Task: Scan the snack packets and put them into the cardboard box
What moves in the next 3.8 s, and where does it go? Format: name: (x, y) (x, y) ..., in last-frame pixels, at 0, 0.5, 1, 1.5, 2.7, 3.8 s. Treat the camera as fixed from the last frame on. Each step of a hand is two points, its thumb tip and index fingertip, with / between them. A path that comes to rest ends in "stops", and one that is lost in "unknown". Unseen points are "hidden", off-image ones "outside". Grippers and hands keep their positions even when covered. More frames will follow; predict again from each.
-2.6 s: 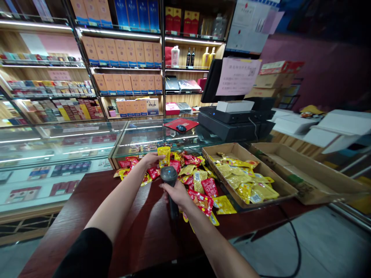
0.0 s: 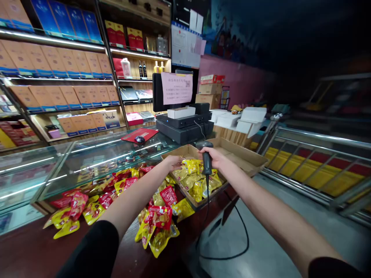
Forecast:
gray handheld barcode scanner: (206, 158) (150, 179) (130, 191) (107, 204) (120, 208) (111, 223)
red snack packet: (78, 203) (78, 203) (75, 201) (87, 212) (104, 191) (107, 181)
left hand: (186, 160)/(184, 159) (128, 178)/(127, 175) (74, 212)/(71, 201) (89, 213)/(91, 210) (104, 192)/(104, 190) (108, 184)/(108, 182)
right hand: (200, 152)/(198, 152) (148, 171)/(146, 170) unknown

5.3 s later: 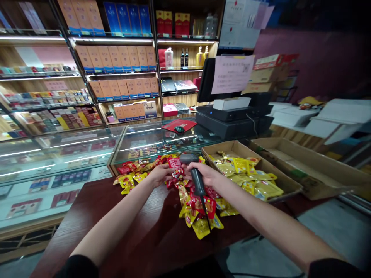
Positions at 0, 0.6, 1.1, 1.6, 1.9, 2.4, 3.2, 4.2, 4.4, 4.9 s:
gray handheld barcode scanner: (195, 175) (260, 165) (204, 173) (155, 180) (153, 181) (161, 179) (174, 183) (165, 197) stops
red snack packet: (175, 166) (227, 165) (224, 166) stops
yellow snack packet: (140, 178) (140, 178) (140, 178) (140, 178) (143, 181) (151, 179) (156, 177) (156, 172) (156, 172) (160, 175)
left hand: (178, 169)/(177, 166) (232, 157)/(231, 155) (175, 163)/(176, 160) (138, 179)/(137, 178) (139, 181)/(141, 178) (149, 175)/(148, 176) (160, 175)/(156, 172) stops
right hand: (189, 169)/(186, 165) (251, 158)/(246, 154) unknown

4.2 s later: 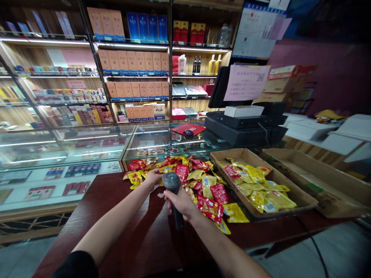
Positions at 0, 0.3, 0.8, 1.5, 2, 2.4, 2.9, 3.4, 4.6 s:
gray handheld barcode scanner: (174, 195) (176, 195) (176, 195) (190, 189) (252, 180) (224, 181) (193, 181) (159, 186) (189, 182)
yellow snack packet: (165, 171) (165, 171) (169, 175) (174, 181) (229, 172) (246, 171) (254, 188) stops
yellow snack packet: (135, 179) (135, 179) (135, 179) (135, 179) (135, 179) (135, 179) (135, 179) (135, 177) (172, 174)
right hand: (164, 192)/(166, 198) (165, 191)/(167, 197) (166, 190)/(168, 195) (182, 183)/(182, 180) (244, 172)/(242, 169) unknown

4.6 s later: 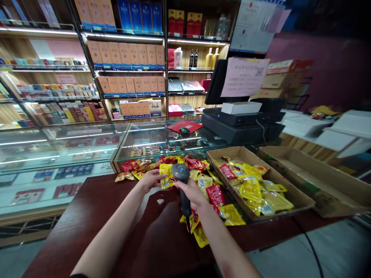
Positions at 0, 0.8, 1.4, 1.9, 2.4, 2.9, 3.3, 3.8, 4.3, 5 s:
gray handheld barcode scanner: (183, 186) (172, 200) (172, 201) (173, 201) (179, 194) (189, 177) (225, 166) (255, 161) (217, 170) (167, 183)
yellow snack packet: (166, 176) (165, 161) (165, 164) (166, 163) (165, 165) (169, 174) (204, 160) (233, 160) hidden hidden
left hand: (167, 176)/(165, 173) (167, 162)/(162, 160) (167, 165)/(164, 162) (167, 165)/(165, 161) (166, 167)/(164, 163) (168, 173)/(167, 170) (198, 157)/(200, 156) (223, 150)/(223, 151) (172, 154)/(173, 154) (155, 176)/(153, 175)
right hand: (174, 184)/(175, 182) (163, 199)/(165, 203) (162, 198)/(162, 199) (163, 197)/(165, 201) (171, 190)/(172, 188) (184, 169)/(180, 169) (220, 159)/(216, 157) (251, 153)/(245, 152) unknown

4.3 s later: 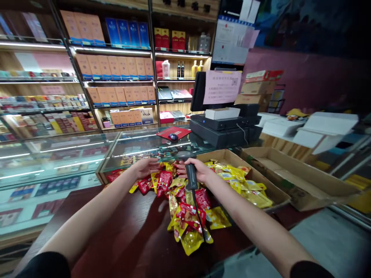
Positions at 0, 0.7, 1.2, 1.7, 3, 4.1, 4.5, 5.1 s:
gray handheld barcode scanner: (201, 174) (154, 191) (159, 193) (163, 195) (155, 194) (157, 196) (157, 197) (165, 191)
red snack packet: (144, 185) (142, 187) (139, 189) (142, 189) (151, 168) (149, 169) (149, 169) (150, 174)
left hand: (158, 161)/(159, 161) (143, 184)/(141, 183) (138, 192)/(138, 189) (138, 186)/(139, 186) (155, 172)/(153, 168) (153, 173)/(152, 168) (152, 174)/(152, 171) (152, 176)/(153, 173)

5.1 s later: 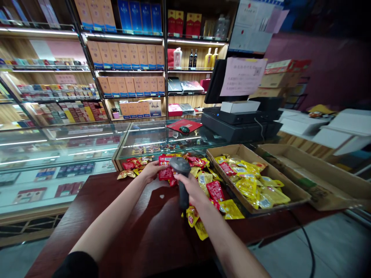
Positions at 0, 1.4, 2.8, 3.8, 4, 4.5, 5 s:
gray handheld barcode scanner: (182, 180) (259, 167) (183, 180) (171, 193) (171, 193) (171, 193) (183, 177)
red snack packet: (166, 163) (240, 164) stops
red snack packet: hidden hidden (170, 173) (164, 161) stops
left hand: (168, 166)/(167, 163) (214, 150)/(218, 155) (166, 174)/(165, 173) (161, 163)/(160, 161) stops
right hand: (175, 175)/(175, 173) (255, 160)/(249, 156) (179, 173)/(179, 172) (163, 190)/(163, 192) (162, 190)/(163, 190) (163, 190)/(164, 192) (177, 173)/(175, 170)

